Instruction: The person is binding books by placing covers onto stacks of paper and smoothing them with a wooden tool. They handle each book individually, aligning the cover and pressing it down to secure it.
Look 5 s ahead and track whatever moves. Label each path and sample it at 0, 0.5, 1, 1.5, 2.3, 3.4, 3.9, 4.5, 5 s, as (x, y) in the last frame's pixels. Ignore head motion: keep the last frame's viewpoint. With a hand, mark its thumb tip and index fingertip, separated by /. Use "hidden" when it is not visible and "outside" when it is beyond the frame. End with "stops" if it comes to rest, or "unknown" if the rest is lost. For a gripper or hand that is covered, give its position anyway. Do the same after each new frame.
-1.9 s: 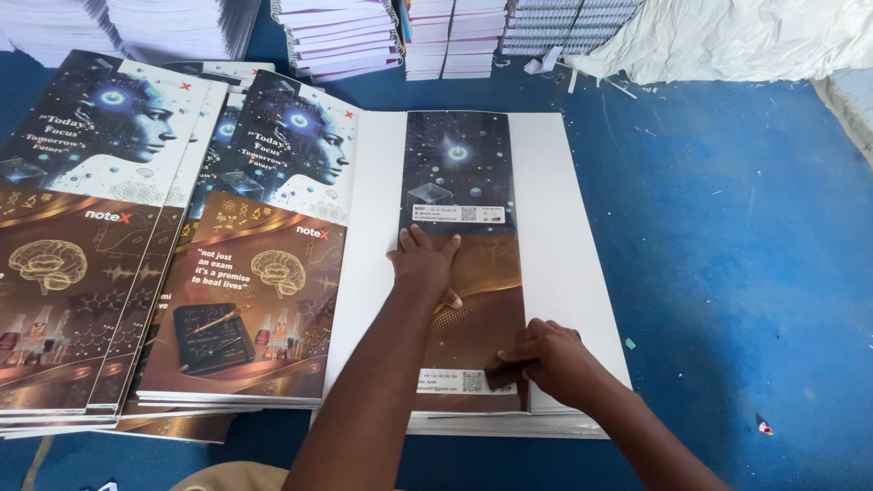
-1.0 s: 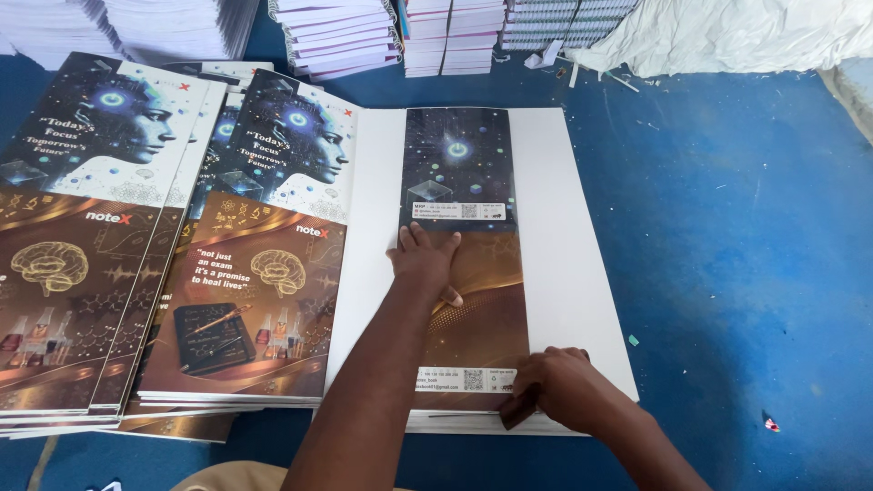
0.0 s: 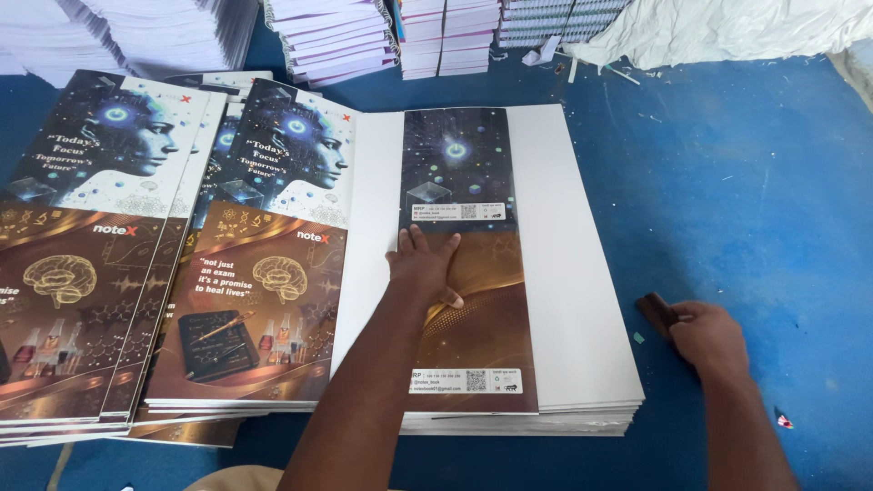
paper booklet with blue and brown cover: (464, 251) (464, 251) (464, 251) (458, 250) (438, 241) (276, 218) (267, 215) stops
left hand: (458, 310)/(455, 233) (457, 311)/(454, 233) (457, 310)/(445, 235) (498, 274)/(470, 241) (488, 228)/(457, 208) (231, 212)/(221, 163) (224, 240)/(202, 191) (312, 254)/(300, 234) (405, 291)/(370, 249)
right hand: (678, 330)/(673, 303) (576, 293)/(586, 274) (521, 304)/(536, 288) (521, 300)/(517, 286) (507, 319)/(502, 299) (499, 317)/(498, 297) (500, 317)/(500, 298) stops

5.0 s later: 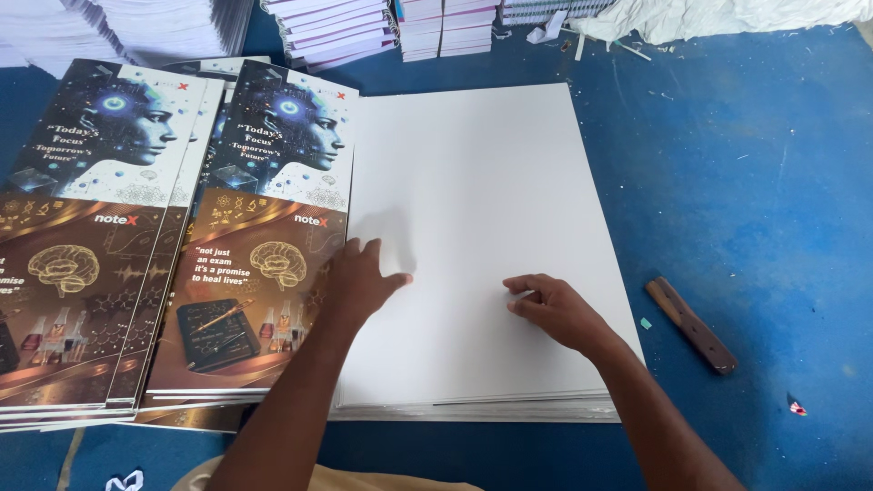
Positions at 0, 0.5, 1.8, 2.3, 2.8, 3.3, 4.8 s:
paper booklet with blue and brown cover: (477, 230) (477, 230) (481, 228) (483, 227) (485, 227) (487, 227) (528, 233)
left hand: (410, 280)/(375, 238) (411, 292)/(378, 247) (414, 289)/(382, 240) (413, 289)/(381, 240) (412, 289)/(380, 240) (390, 256)/(358, 229) (400, 259)/(390, 246)
right hand: (512, 304)/(509, 287) (567, 277)/(572, 258) (586, 280)/(624, 263) (597, 272)/(621, 252) (603, 266)/(625, 247) (616, 262)/(620, 250) (661, 251)/(664, 242)

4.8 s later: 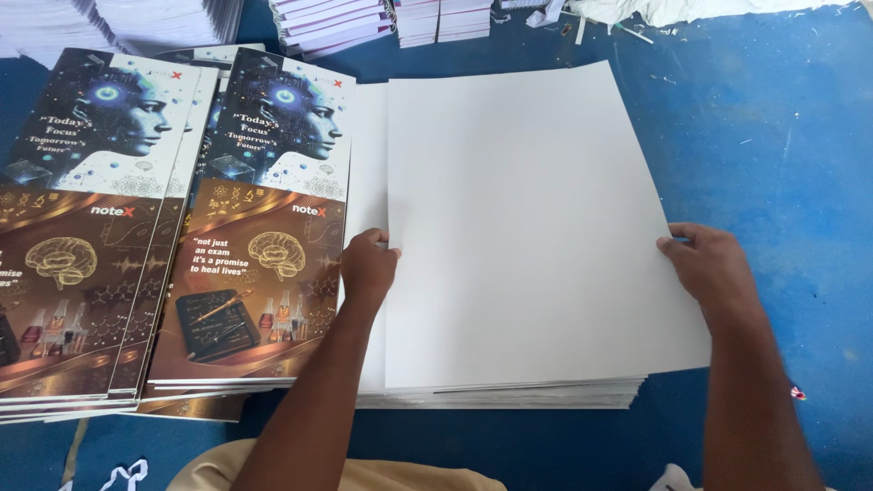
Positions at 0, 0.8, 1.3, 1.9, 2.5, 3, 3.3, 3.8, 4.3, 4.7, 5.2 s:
paper booklet with blue and brown cover: (527, 225) (545, 226) (559, 230) (560, 229) (541, 206) (520, 206) (517, 204) (514, 207) (511, 210) stops
left hand: (397, 252)/(387, 239) (432, 251)/(420, 235) (442, 250)/(435, 238) (451, 243)/(454, 241) (468, 199)/(473, 230) (474, 214)/(471, 225) (471, 214)/(464, 226) (465, 216)/(464, 227) (460, 224)/(428, 209) (458, 228)/(430, 222) (455, 228)/(425, 217)
right hand: (662, 242)/(665, 234) (630, 226)/(650, 208) (583, 234)/(606, 207) (534, 250)/(553, 222) (481, 260)/(495, 236) (468, 266)/(474, 251) (494, 230)/(507, 210) (533, 190)/(555, 152) (519, 201)/(546, 156) (513, 205)/(540, 159) (511, 208)/(539, 161)

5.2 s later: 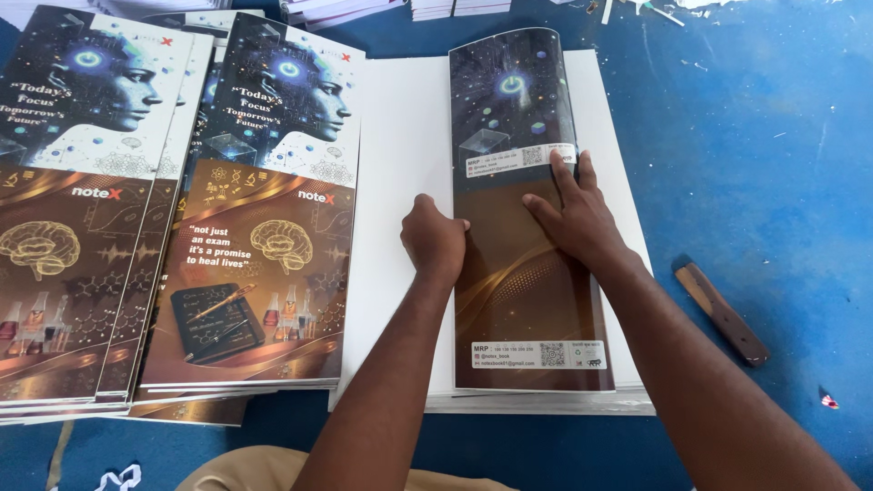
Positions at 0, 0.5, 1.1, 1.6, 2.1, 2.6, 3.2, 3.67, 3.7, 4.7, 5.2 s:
wooden smoothing tool: (720, 314) (720, 314) (720, 314) (720, 314) (720, 314) (720, 314) (720, 314) (720, 314) (720, 314) (709, 313) (685, 250)
left hand: (464, 222)/(432, 209) (464, 221)/(434, 209) (470, 208)/(469, 199) (493, 236)/(482, 213) (514, 291)/(504, 180) (513, 297)/(505, 183) stops
right hand: (526, 201)/(556, 151) (524, 203)/(556, 153) (523, 206)/(552, 159) (521, 209)/(548, 167) (518, 209)/(545, 167) (518, 210)/(547, 168) (550, 259)/(558, 212) (551, 265)/(561, 218) (550, 265)/(561, 218) (706, 323)/(717, 296) (684, 259)/(682, 249)

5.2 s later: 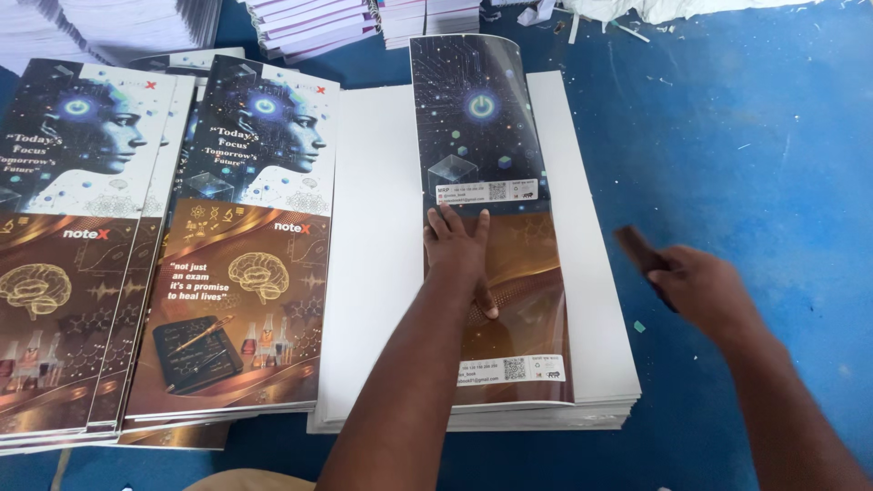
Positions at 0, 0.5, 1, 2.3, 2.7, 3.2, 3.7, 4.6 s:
wooden smoothing tool: (656, 269) (562, 289) (564, 284) (552, 197) (549, 181) (543, 162) (542, 145) (540, 108)
right hand: (656, 276)/(655, 266) (563, 295)/(549, 270) (564, 291)/(552, 269) (554, 204)/(544, 180) (551, 190)/(543, 165) (548, 172)/(544, 145) (542, 156)/(542, 131) (542, 121)/(546, 98)

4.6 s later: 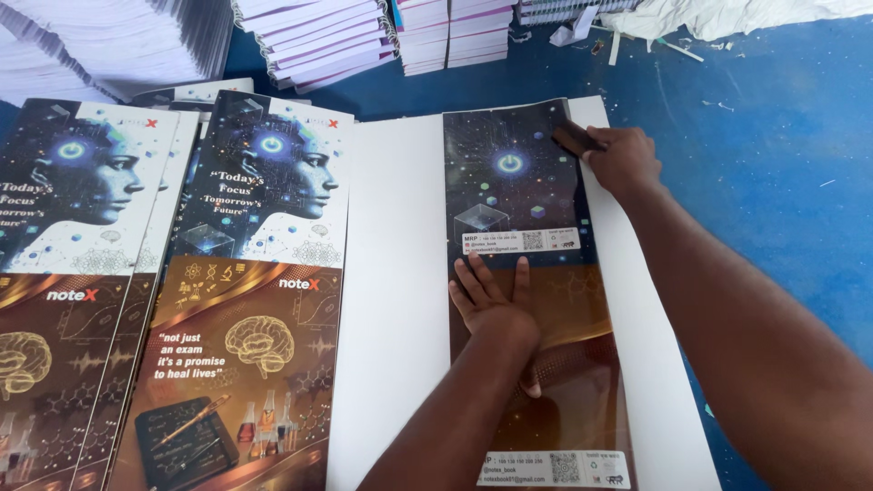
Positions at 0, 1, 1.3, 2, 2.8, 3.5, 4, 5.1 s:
wooden smoothing tool: (587, 147) (585, 118) (583, 122) (580, 148) (578, 177) (584, 198) (591, 216) (599, 257)
right hand: (587, 157)/(591, 131) (582, 126)/(591, 105) (580, 133)/(588, 108) (580, 159)/(584, 131) (578, 188)/(581, 160) (583, 207)/(586, 179) (591, 226)/(592, 197) (599, 267)/(599, 235)

